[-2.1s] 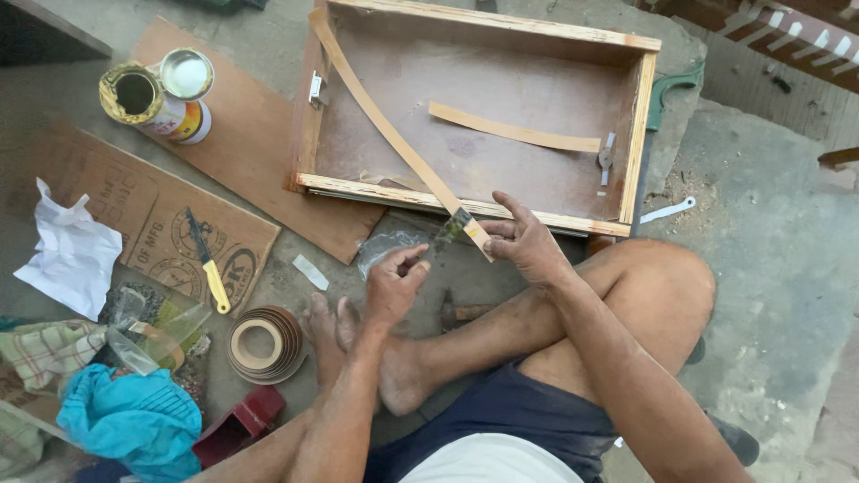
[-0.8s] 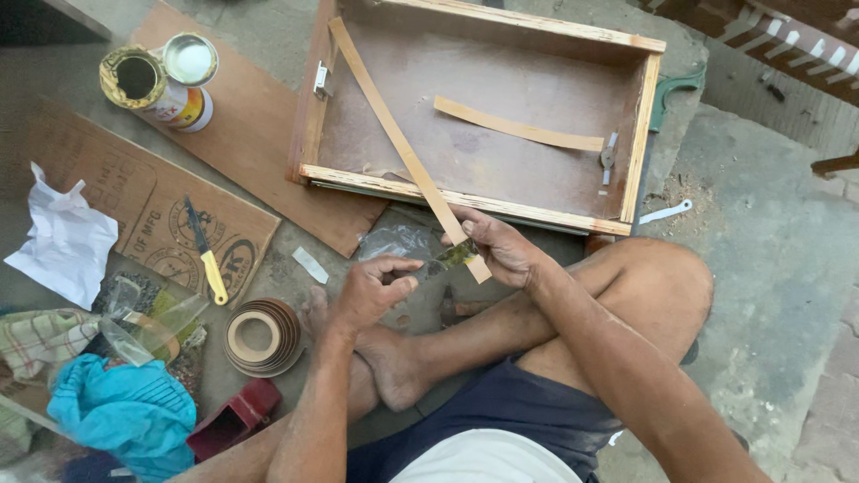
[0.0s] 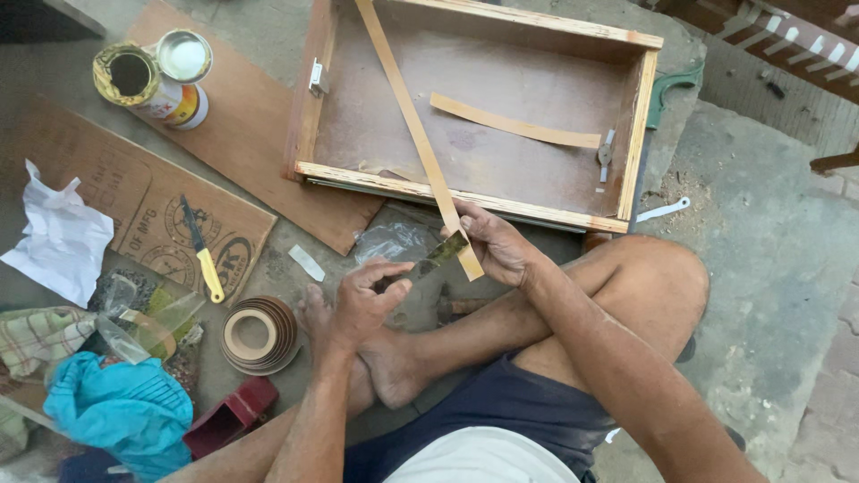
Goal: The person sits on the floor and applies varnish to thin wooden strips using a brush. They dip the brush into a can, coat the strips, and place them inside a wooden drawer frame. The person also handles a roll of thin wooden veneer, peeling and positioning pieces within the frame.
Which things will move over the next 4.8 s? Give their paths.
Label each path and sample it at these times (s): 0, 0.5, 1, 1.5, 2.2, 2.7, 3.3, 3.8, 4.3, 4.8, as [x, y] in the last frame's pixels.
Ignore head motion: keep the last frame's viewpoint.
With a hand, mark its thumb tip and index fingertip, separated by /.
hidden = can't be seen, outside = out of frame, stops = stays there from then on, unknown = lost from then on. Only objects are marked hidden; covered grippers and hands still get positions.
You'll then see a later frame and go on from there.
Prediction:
long wooden veneer strip: [416, 133] [418, 135] [418, 137] [424, 169] [491, 79] [487, 80] [475, 90] stops
flat metal glue spreader: [428, 264] [431, 268] [444, 288] [405, 282] [388, 246] [386, 241] [313, 224] [287, 204] [284, 217] [289, 215]
left hand: [406, 287]/[408, 267] [407, 290]/[410, 273] [425, 305]/[431, 289] [381, 303]/[383, 288] [372, 274]/[372, 257] [369, 270]/[370, 255] [310, 254]/[307, 242] [291, 228]/[283, 216] [280, 249]/[276, 239] [293, 243]/[289, 234]
right hand: [468, 217]/[443, 202] [469, 216]/[446, 201] [469, 216]/[446, 200] [475, 229]/[449, 207] [582, 98]/[563, 98] [592, 82]/[584, 76] [503, 186]/[498, 168] [484, 195]/[476, 186] stops

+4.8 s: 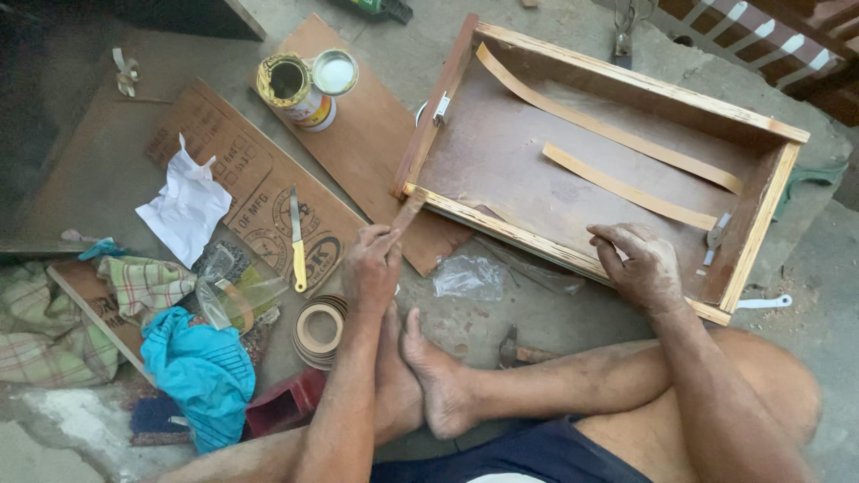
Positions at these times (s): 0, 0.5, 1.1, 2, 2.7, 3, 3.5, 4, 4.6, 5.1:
flat metal glue spreader: [405, 219] [424, 226] [457, 248] [291, 89] [286, 125] [366, 191] [412, 215] [444, 234] [536, 272] [404, 216]
left hand: [403, 245]/[401, 236] [405, 246]/[406, 235] [433, 258]/[432, 245] [281, 82]/[282, 70] [253, 134]/[255, 136] [362, 228]/[359, 214] [407, 236]/[399, 228] [437, 255]/[428, 242] [520, 296]/[516, 280] [405, 240]/[395, 230]
right hand: [598, 242]/[592, 230] [594, 245]/[589, 231] [594, 247]/[590, 233] [613, 247]/[609, 233] [608, 238]/[604, 227] [603, 233]/[600, 222] [606, 236]/[603, 224] stops

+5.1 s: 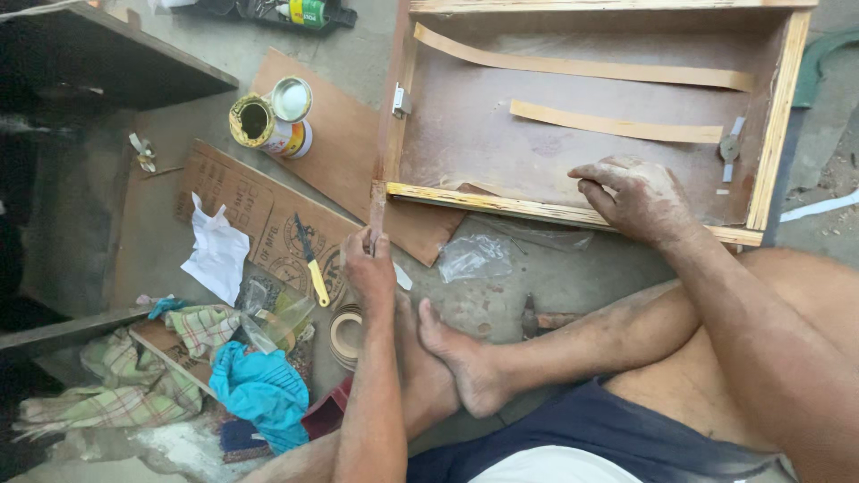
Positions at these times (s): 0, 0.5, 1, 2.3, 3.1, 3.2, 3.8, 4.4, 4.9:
flat metal glue spreader: [377, 215] [504, 232] [509, 241] [392, 213] [523, 244] [557, 245] [399, 173] [257, 116] [226, 121]
left hand: [385, 237]/[372, 230] [499, 259]/[488, 245] [513, 268]/[497, 260] [397, 235]/[402, 229] [523, 267]/[527, 267] [542, 274]/[543, 270] [404, 217]/[404, 200] [235, 104]/[235, 102] [204, 139]/[204, 133]
right hand: [582, 187]/[576, 174] [586, 185]/[579, 173] [586, 178]/[580, 167] [601, 175]/[595, 162] [612, 165]/[608, 153] [612, 165]/[608, 154] [631, 149]/[628, 145] [641, 151]/[640, 134] [639, 145]/[634, 129]

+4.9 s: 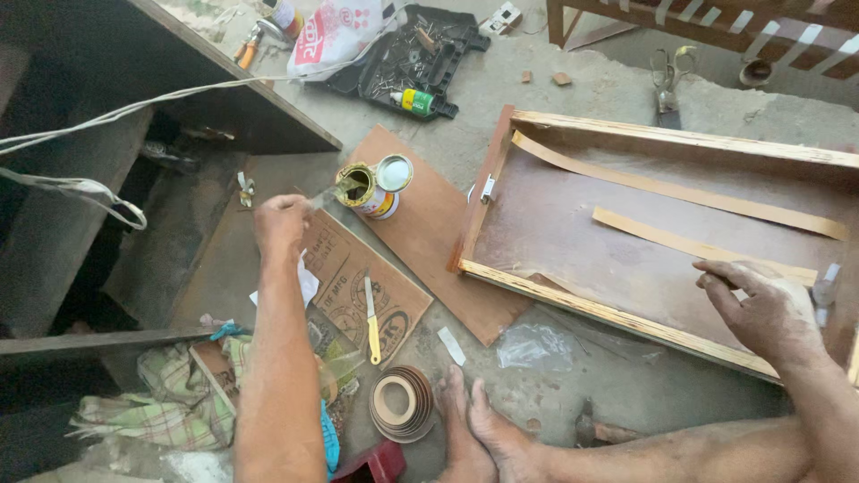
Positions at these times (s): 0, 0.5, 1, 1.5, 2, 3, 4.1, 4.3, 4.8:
flat metal glue spreader: [326, 196] [365, 217] [751, 379] [813, 411] [768, 393] [690, 370] [628, 360] [741, 391] [722, 381]
left hand: [305, 208]/[306, 203] [426, 247]/[426, 243] [703, 390]/[706, 372] [765, 425]/[780, 418] [724, 417]/[739, 407] [663, 405]/[662, 389] [605, 386]/[602, 371] [702, 408]/[696, 390] [688, 390]/[685, 377]
right hand: [706, 279]/[700, 264] outside outside outside outside outside outside outside outside

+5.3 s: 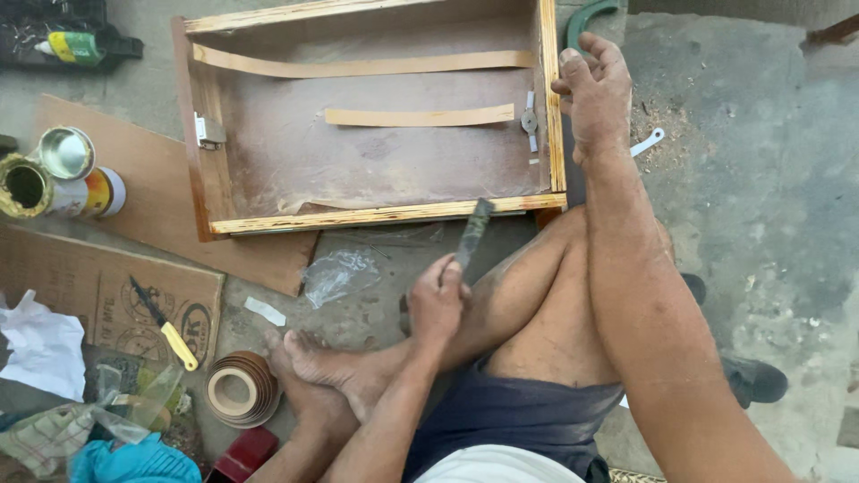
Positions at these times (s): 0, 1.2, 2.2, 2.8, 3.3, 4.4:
long wooden veneer strip: [362, 67] [362, 67] [362, 67] [362, 67] [362, 67] [345, 45]
flat metal glue spreader: [471, 236] [528, 219] [226, 266] [240, 261] [257, 234] [203, 251]
wooden drawer: [373, 114] [373, 114] [373, 114] [373, 114] [337, 113] [374, 121]
left hand: [454, 264]/[456, 254] [509, 248]/[505, 242] [224, 294]/[233, 284] [248, 293]/[264, 296] [268, 266]/[278, 243] [212, 247]/[225, 228]
right hand: [571, 57]/[586, 38] [564, 58]/[584, 37] [580, 63]/[588, 35] [597, 38]/[618, 11] [475, 12]/outside [297, 17]/outside

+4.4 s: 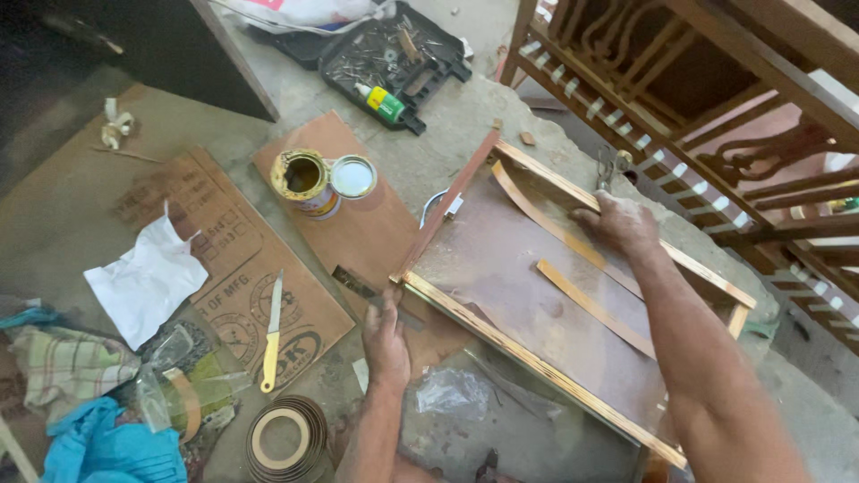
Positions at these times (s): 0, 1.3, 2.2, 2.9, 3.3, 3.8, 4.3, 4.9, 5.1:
long wooden veneer strip: [569, 239] [652, 338] [644, 398] [577, 390] [570, 381] [569, 410] stops
flat metal glue spreader: [368, 293] [392, 323] [431, 271] [436, 198] [324, 287] [342, 309] [420, 352] [479, 340] [485, 344]
wooden drawer: [564, 302] [613, 310] [624, 357] [604, 347] [597, 342] [591, 357] stops
left hand: [387, 299]/[392, 285] [418, 349]/[424, 323] [445, 294]/[450, 288] [443, 228]/[442, 231] [348, 314]/[353, 301] [347, 336]/[349, 325] [395, 369]/[396, 352] [479, 362]/[475, 349] [480, 376]/[473, 354]
right hand: [571, 211]/[599, 204] [694, 322]/[719, 349] [638, 382]/[662, 403] [562, 377]/[556, 371] [554, 374]/[548, 369] [548, 456]/[551, 430] [518, 445]/[524, 421] [498, 449]/[502, 424] [495, 448]/[499, 423]

